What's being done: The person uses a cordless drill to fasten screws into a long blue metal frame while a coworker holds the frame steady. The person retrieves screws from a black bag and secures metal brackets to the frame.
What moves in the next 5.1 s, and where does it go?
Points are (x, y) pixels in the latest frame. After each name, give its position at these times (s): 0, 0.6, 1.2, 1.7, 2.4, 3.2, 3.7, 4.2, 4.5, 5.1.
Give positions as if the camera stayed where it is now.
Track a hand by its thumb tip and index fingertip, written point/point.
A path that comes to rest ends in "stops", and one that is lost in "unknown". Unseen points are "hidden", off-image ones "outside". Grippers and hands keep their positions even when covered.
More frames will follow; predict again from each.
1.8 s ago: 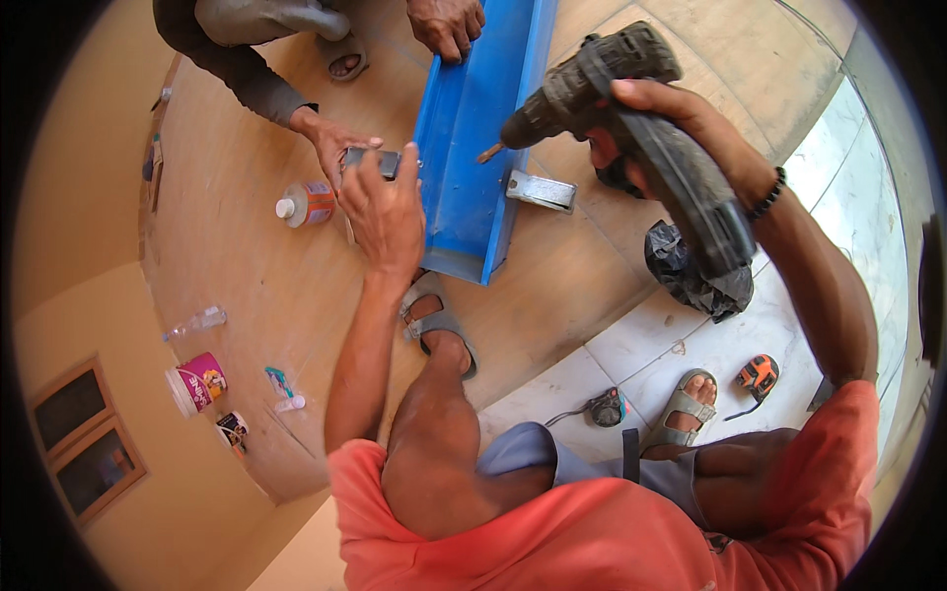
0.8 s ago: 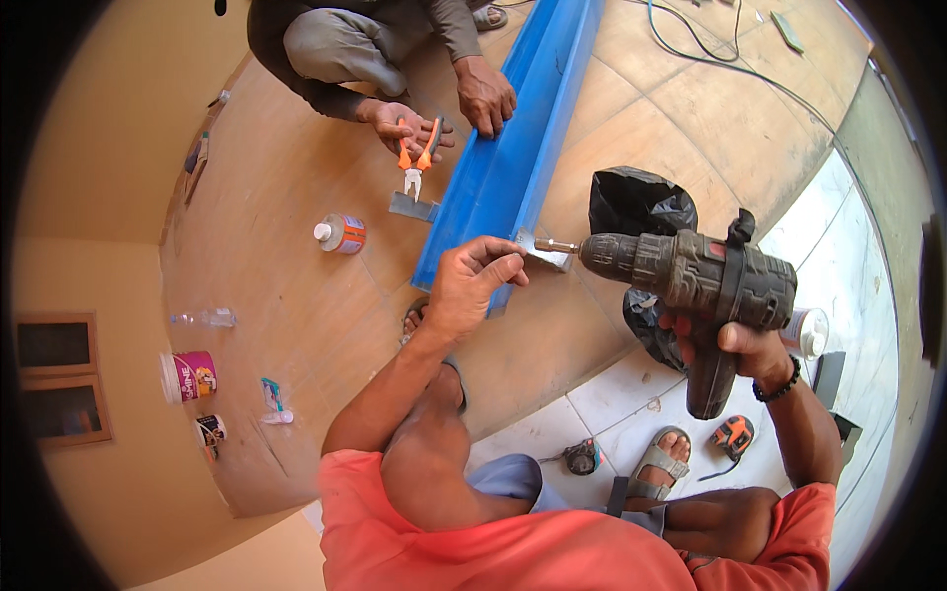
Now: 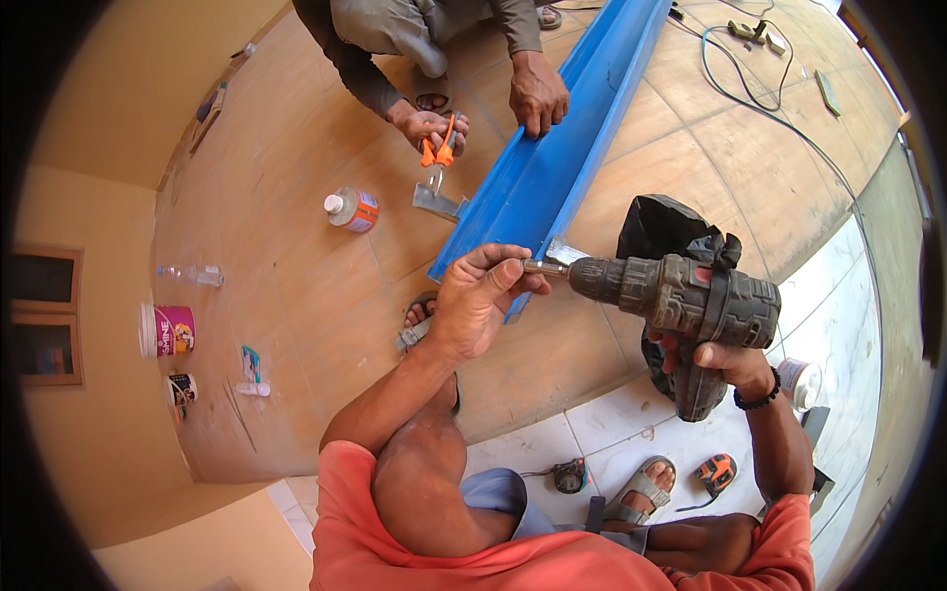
black cordless drill: (692, 307) (703, 314) (692, 323) (696, 336) (686, 325) (670, 340) (675, 335) (740, 331) (734, 365) (706, 378)
left hand: (511, 265)/(522, 254) (531, 265)/(540, 257) (524, 274)/(524, 266) (522, 289)/(524, 283) (513, 275)/(517, 267) (506, 271)/(514, 266) (514, 267)/(531, 254) (523, 366)/(524, 339) (509, 364)/(502, 340) (438, 251)/(414, 233)
right hand: (699, 356)/(667, 300) (703, 367)/(679, 319) (700, 377)/(667, 329) (696, 392)/(674, 328) (695, 378)/(656, 338) (658, 388)/(643, 343) (662, 387)/(645, 338) (733, 374)/(712, 327) (721, 404)/(709, 363) (698, 408)/(679, 375)

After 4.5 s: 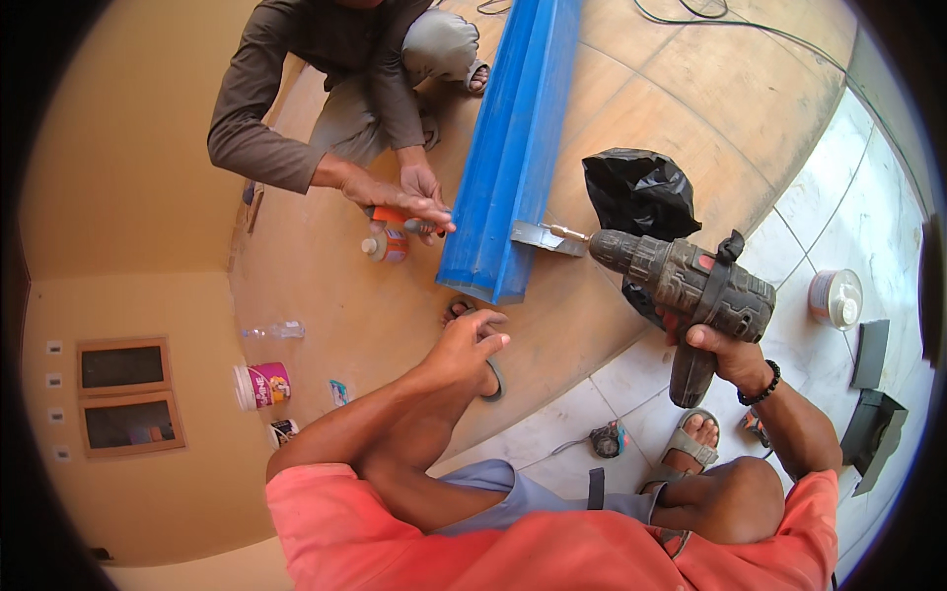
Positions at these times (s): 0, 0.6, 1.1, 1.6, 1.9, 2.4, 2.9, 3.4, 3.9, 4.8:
black cordless drill: (698, 291) (676, 312) (661, 304) (593, 264) (536, 240) (511, 240) (519, 238) (515, 235) (520, 229) (524, 230)
left hand: (505, 339)/(501, 322) (444, 263)/(425, 254) (452, 233)/(445, 226) (453, 234)/(448, 228) (449, 238)/(422, 230) (453, 233)/(431, 223) (451, 234)/(429, 223) (452, 234)/(432, 223) stops
right hand: (687, 335)/(676, 296) (665, 344)/(651, 315) (650, 332)/(637, 302) (576, 276)/(569, 260) (511, 236)/(515, 233) (490, 228)/(494, 233) (496, 226)/(498, 234) (495, 219)/(496, 229) (496, 212)/(497, 226) (501, 211)/(502, 227)

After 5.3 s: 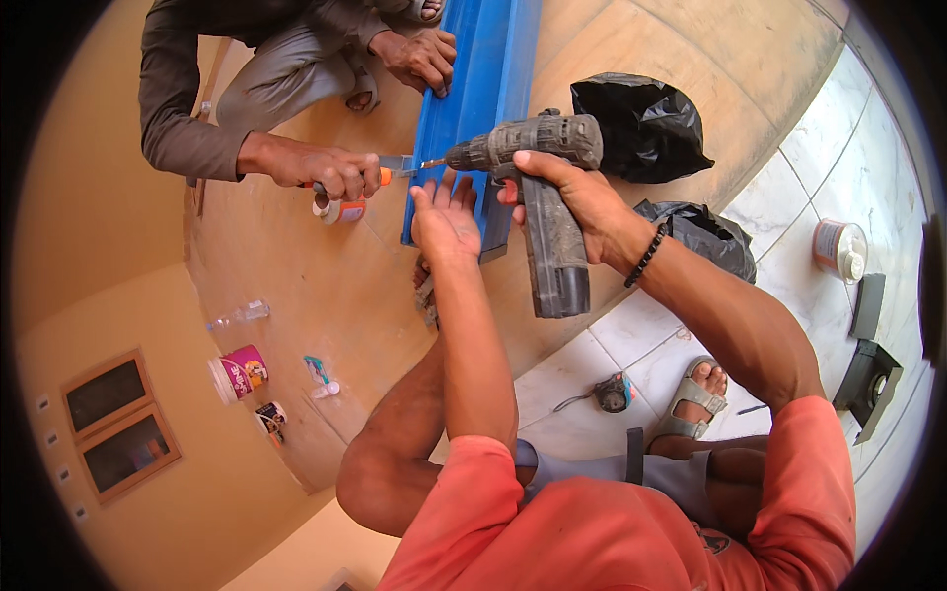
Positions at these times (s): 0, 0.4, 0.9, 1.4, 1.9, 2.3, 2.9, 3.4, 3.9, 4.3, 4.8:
black cordless drill: (543, 174) (561, 178) (525, 187) (499, 170) (503, 164) (513, 156) (513, 151) (512, 160) (510, 163) (504, 163) (497, 174)
left hand: (405, 191)/(436, 174) (417, 169)/(434, 163) (404, 201)/(387, 200) (410, 185)/(381, 177) (409, 179)/(396, 178) (410, 180)/(399, 178) (410, 184)/(403, 183) (410, 184)/(407, 184) (408, 183)/(402, 179) stops
right hand: (520, 157)/(510, 174) (540, 173)/(529, 179) (503, 178)/(495, 189) (475, 156)/(474, 173) (471, 152)/(472, 167) (481, 146)/(482, 165) (483, 144)/(484, 163) (478, 158)/(482, 172) (476, 163)/(481, 173) (470, 162)/(475, 168) (462, 172)/(470, 175)

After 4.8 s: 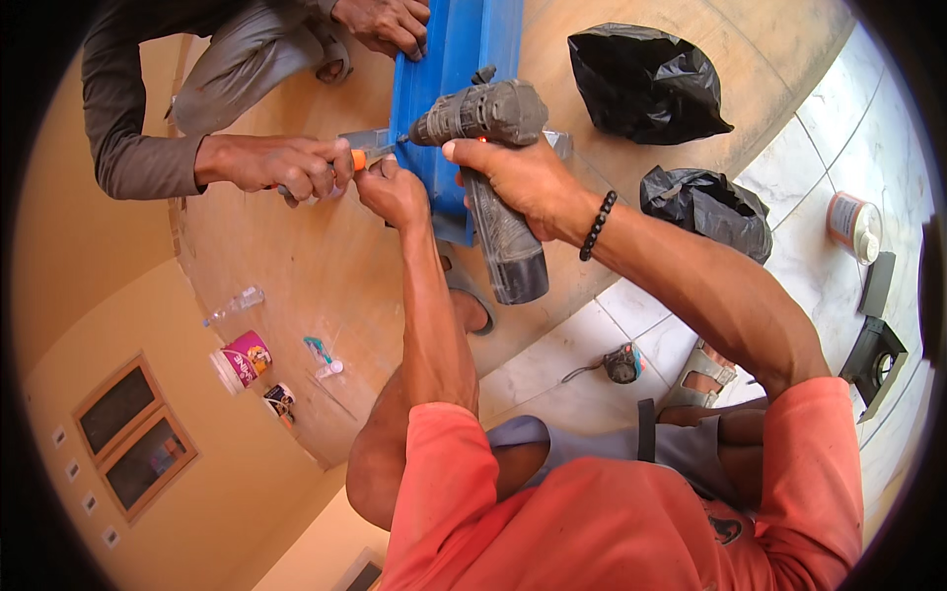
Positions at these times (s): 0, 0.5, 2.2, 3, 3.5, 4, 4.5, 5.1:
black cordless drill: (488, 145) (478, 171) (737, 286) (743, 343) (731, 357) (710, 344) (692, 329) (672, 308)
long blue metal frame: (456, 62) (456, 62) (456, 62) (456, 62) outside outside (422, 49) outside
left hand: (387, 158)/(378, 157) (386, 158)/(379, 156) (398, 153)/(385, 144) (371, 302)/(360, 262) (473, 234)/(460, 210) (440, 257)/(428, 242) (412, 287)/(403, 262) (499, 324)/(501, 292)
right hand: (447, 146)/(456, 147) (444, 186)/(445, 156) (715, 336)/(735, 276) (753, 370)/(766, 334) (743, 382)/(755, 349) (721, 373)/(731, 334) (707, 351)/(711, 315) (693, 327)/(691, 287)

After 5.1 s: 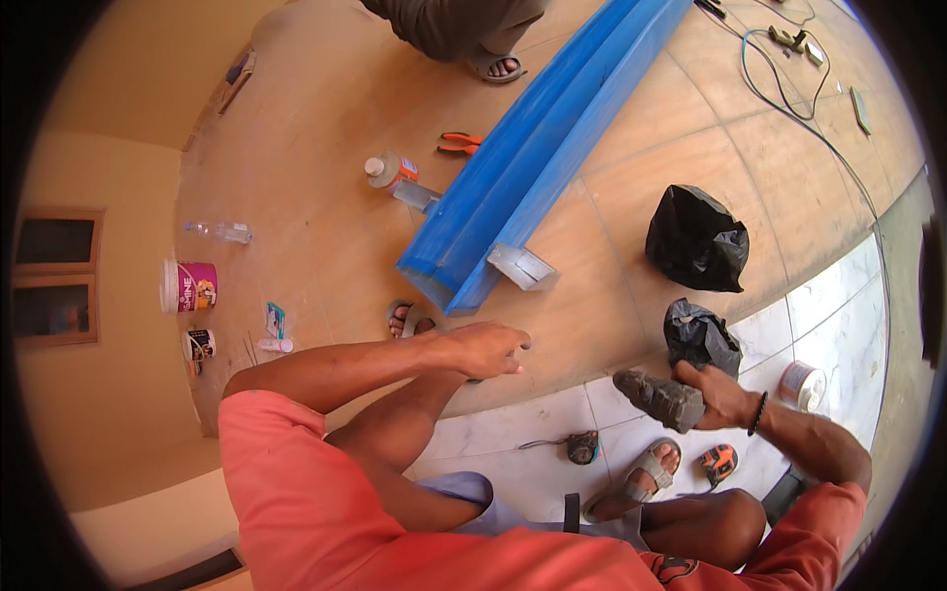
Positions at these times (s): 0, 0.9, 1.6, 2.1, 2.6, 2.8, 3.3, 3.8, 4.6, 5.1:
black cordless drill: (661, 399) (621, 479) outside outside hidden hidden hidden hidden outside outside
orange and black tape measure: (718, 462) (718, 462) (718, 462) (718, 462) (718, 462) (718, 462) (718, 462) (718, 462) (703, 448) (709, 474)
left hand: (518, 368)/(524, 344) (282, 489)/(287, 489) (170, 285)/(193, 279) (207, 298)/(232, 286) (208, 535)/(236, 476) (221, 584)/(244, 519) outside/(386, 581) (651, 487)/(639, 451) (685, 456)/(708, 449) (719, 498)/(686, 481)
right hand: (674, 415)/(679, 387) (628, 520)/(661, 470) outside outside unknown

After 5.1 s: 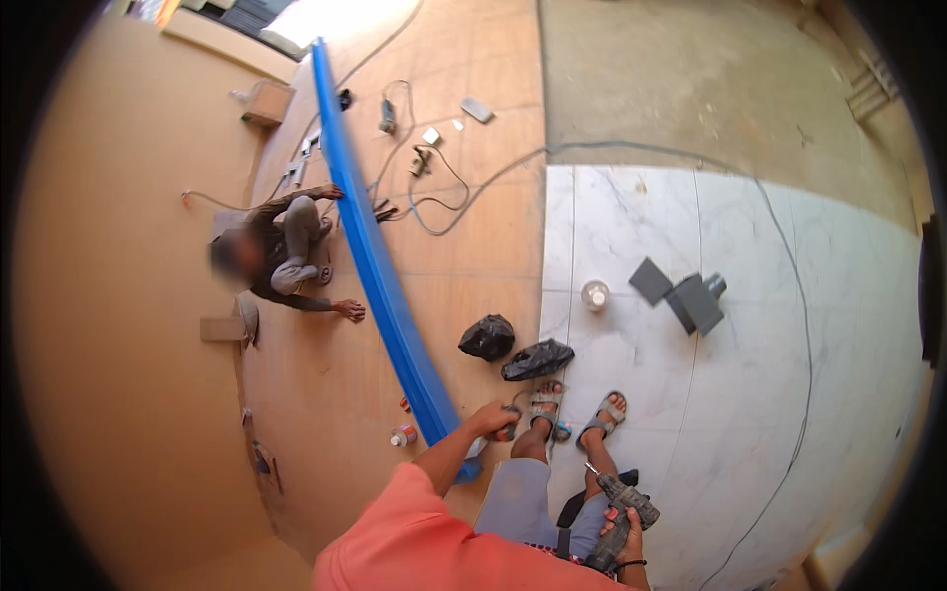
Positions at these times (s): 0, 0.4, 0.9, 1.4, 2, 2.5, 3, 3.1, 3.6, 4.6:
black cordless drill: (626, 510) (711, 476) (737, 448) (680, 328) (494, 129) (416, 78) (371, 117) (363, 129) (348, 139) (372, 130)
orange and black tape measure: (506, 423) (459, 530) (500, 507) (390, 363) (337, 273) (313, 263) (297, 242) stops
left hand: (519, 422)/(512, 427) (478, 520)/(471, 527) (492, 491)/(497, 497) (365, 360)/(375, 354) (317, 289)/(327, 278) (304, 265)/(319, 260) (412, 294)/(423, 305) (444, 340)/(456, 346) (400, 337)/(411, 338) (401, 342)/(410, 342)
right hand: (636, 508)/(617, 509) (715, 475)/(701, 482) (731, 448)/(724, 451) (665, 333)/(664, 331) (487, 137)/(502, 142) (413, 79)/(425, 81) (368, 116)/(380, 115) (360, 130)/(371, 128) (346, 140)/(356, 137) (372, 136)/(380, 135)

